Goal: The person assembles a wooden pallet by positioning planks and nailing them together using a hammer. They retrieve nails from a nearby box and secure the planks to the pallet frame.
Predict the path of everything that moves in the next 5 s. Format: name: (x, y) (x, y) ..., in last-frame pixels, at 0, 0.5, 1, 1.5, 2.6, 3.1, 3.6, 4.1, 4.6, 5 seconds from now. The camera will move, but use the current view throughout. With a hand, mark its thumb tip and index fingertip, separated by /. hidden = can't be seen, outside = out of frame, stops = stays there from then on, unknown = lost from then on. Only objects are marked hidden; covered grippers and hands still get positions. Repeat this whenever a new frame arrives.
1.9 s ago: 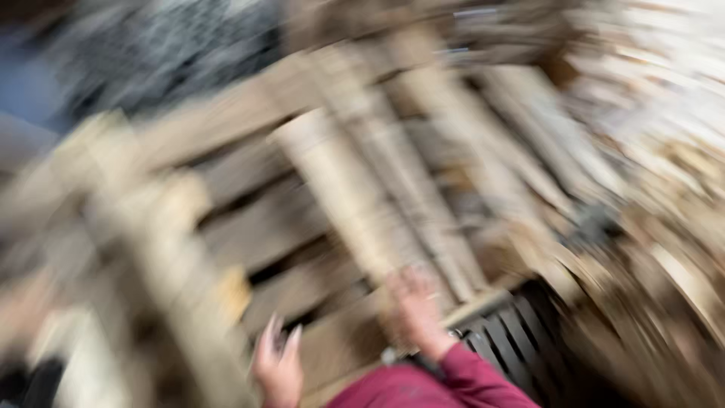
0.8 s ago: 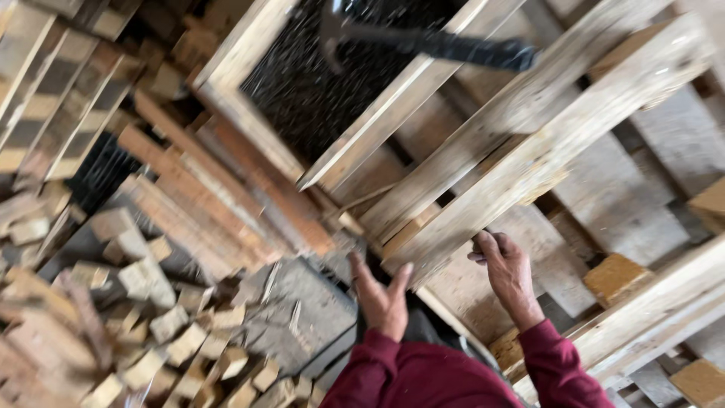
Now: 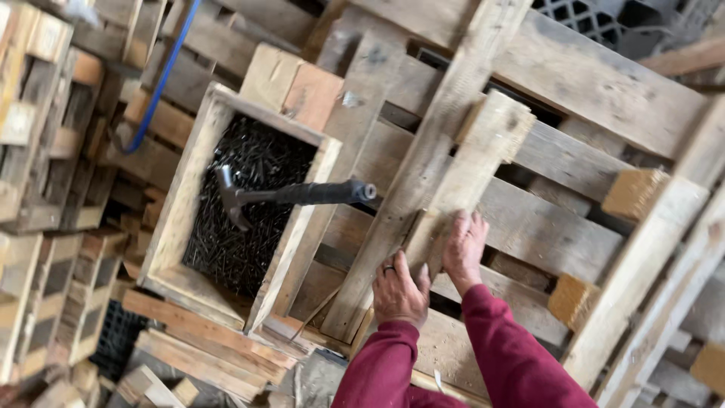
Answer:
pale wooden plank: (447, 210) (413, 192) hidden hidden hidden hidden hidden hidden hidden (423, 226)
thin tan-orange plank: hidden hidden outside outside (594, 335) (616, 351) (613, 378) (594, 394) outside outside
thin pinkish-orange plank: hidden hidden hidden (629, 346) (629, 346) (629, 346) (629, 346) (606, 363) outside outside
left hand: (423, 267)/(398, 251) (382, 263)/(359, 253) (545, 354)/(551, 335) outside outside outside outside/(562, 404) outside/(550, 403) outside outside
right hand: (458, 205)/(454, 202) (503, 299)/(495, 292) outside outside outside outside outside (558, 397)/(552, 393) outside outside

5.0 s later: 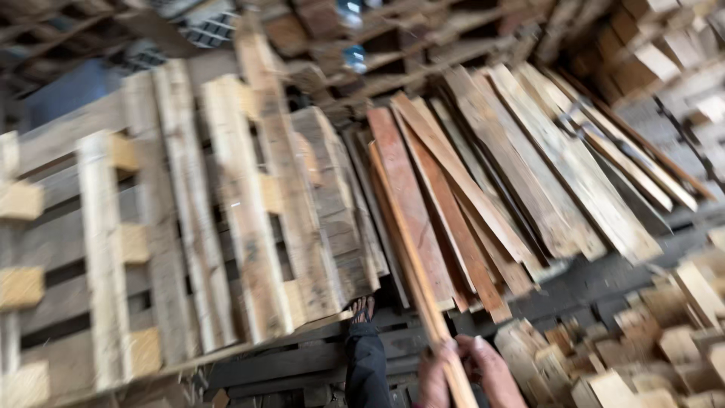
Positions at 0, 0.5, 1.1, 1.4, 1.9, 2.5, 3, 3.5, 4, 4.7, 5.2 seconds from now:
thin tan-orange plank: (417, 283) (153, 203) (137, 253) (163, 291) (164, 281) (170, 286) (176, 304) (163, 338) (150, 368) (165, 370) (168, 369)
thin pinkish-orange plank: (421, 272) (162, 186) (136, 244) (152, 275) (153, 249) (152, 229) stops
left hand: (447, 339)/(453, 334) (340, 305)/(314, 276) (121, 274)/(81, 250) (149, 315)/(133, 286) (113, 304)/(63, 316) (54, 330)/(83, 301) (106, 347)/(104, 338) (191, 355)/(188, 304) (156, 395)/(158, 344) (159, 402)/(159, 354) outside/(172, 345)
right hand: (477, 334)/(453, 339) (274, 305)/(286, 272) (187, 249)/(187, 229) (208, 298)/(185, 261) (168, 266)/(154, 231) (178, 293)/(169, 272) (173, 337)/(158, 311) (305, 318)/(320, 307) (315, 341)/(325, 335) (314, 351)/(318, 341) (313, 352)/(318, 344)

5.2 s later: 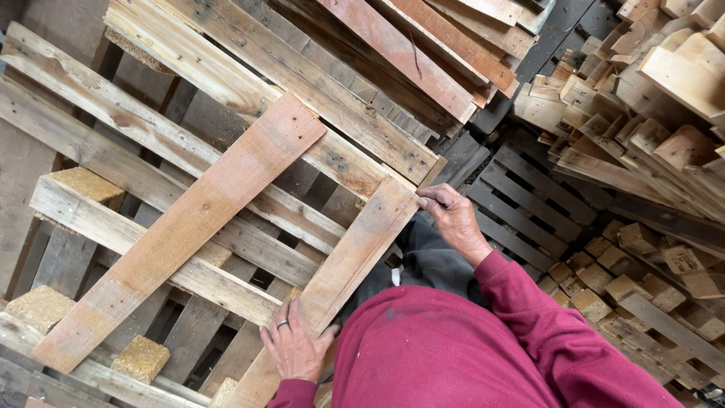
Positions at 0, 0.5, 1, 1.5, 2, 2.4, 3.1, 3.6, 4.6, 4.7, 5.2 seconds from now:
thin tan-orange plank: (317, 304) (319, 303) (323, 303) (319, 307) (312, 299) (312, 290) (320, 281) (336, 201) (350, 187) stops
left hand: (338, 325)/(293, 290) (411, 227)/(382, 189) (413, 223)/(388, 190) (415, 222)/(389, 185) (376, 261)/(339, 226) (377, 256)/(343, 219) (384, 246)/(338, 207) (257, 286)/(252, 283) outside outside outside
right hand: (422, 202)/(418, 194) (358, 167)/(363, 158) (359, 172)/(375, 169) (416, 195)/(419, 185) (423, 194)/(424, 184) (426, 187)/(426, 176) (424, 176)/(425, 161) (305, 206)/(302, 200) outside outside outside

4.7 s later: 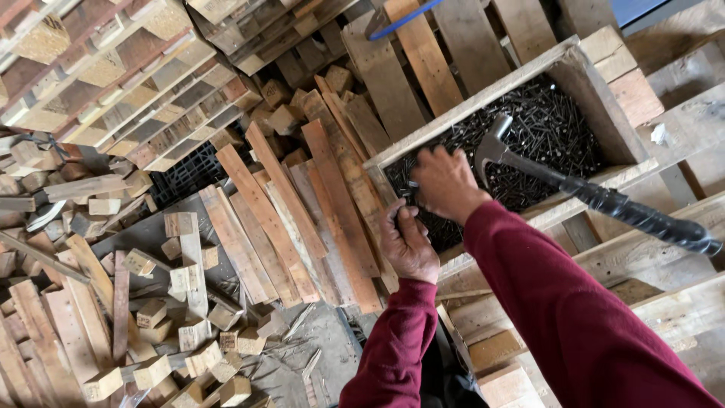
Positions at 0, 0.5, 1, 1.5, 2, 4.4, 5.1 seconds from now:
black-handled claw hammer: (589, 193) (589, 193) (589, 193) (589, 193) (589, 193) outside outside
handful of dark nails: (410, 190) (473, 188) (450, 192) (453, 195) (461, 195) outside outside
left hand: (404, 210)/(404, 202) (462, 171)/(459, 162) (416, 160)/(439, 170) (413, 152)/(438, 159) (428, 166)/(448, 176) outside outside
right hand: (422, 202)/(422, 183) (467, 198)/(474, 200) (489, 204)/(487, 193) (492, 212)/(489, 211) (494, 211)/(494, 205) outside outside

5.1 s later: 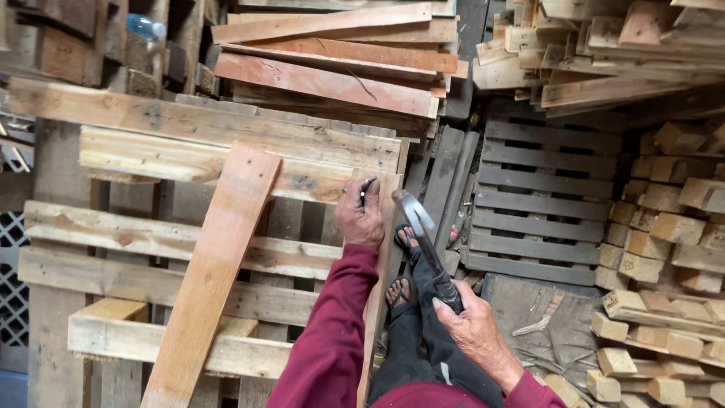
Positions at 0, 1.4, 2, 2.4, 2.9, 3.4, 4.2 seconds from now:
black-handled claw hammer: (433, 261) (681, 308) (699, 265) (638, 259) (434, 263) (402, 311) outside
handful of dark nails: (365, 190) (343, 180) (339, 183) (332, 181) (320, 198) outside outside
left hand: (377, 181)/(372, 180) (349, 178)/(347, 169) (343, 176)/(340, 169) (335, 170)/(332, 164) (300, 190)/(303, 179) outside outside
right hand: (438, 307)/(442, 292) (608, 305)/(572, 281) (495, 257)/(494, 249) (523, 285)/(518, 253) (443, 299)/(452, 303) (434, 330)/(444, 327) outside/(369, 399)

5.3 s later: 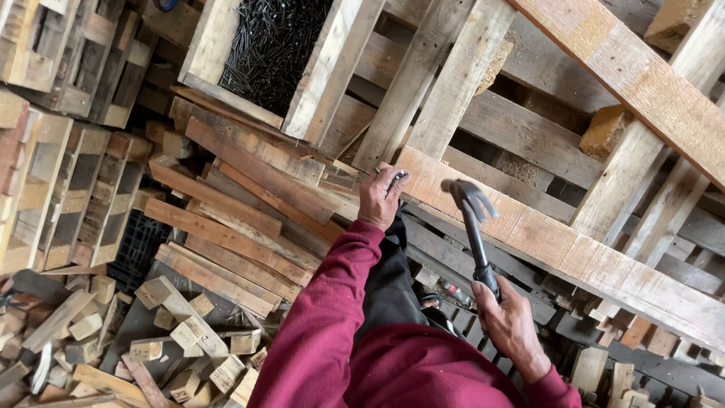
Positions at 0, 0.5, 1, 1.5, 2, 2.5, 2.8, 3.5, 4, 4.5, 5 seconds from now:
thin tan-orange plank: (572, 252) (572, 252) (572, 252) (572, 252) (572, 252) (554, 243) (556, 238) (557, 239) (587, 254) (577, 237) (570, 240)
black-handled claw hammer: (479, 252) (473, 231) (483, 229) (514, 234) (511, 229) (478, 161) (462, 143) (483, 172) (513, 213) (504, 206) (483, 238)
left hand: (407, 176)/(403, 173) (405, 174)/(403, 171) (395, 170)/(391, 171) (395, 176)/(391, 173) (396, 177)/(393, 173) (395, 176)/(393, 176) (394, 175)/(394, 177) (400, 179)/(397, 183) (396, 171)/(392, 174) (396, 165)/(392, 167) (396, 164)/(390, 167)
right hand: (475, 283)/(478, 288) (473, 267)/(480, 274) (486, 256)/(482, 263) (520, 245)/(509, 271) (514, 244)/(509, 271) (477, 176)/(498, 185) (477, 162)/(503, 168) (502, 184)/(514, 205) (527, 205)/(508, 228) (519, 195)/(501, 221) (491, 260)/(486, 265)

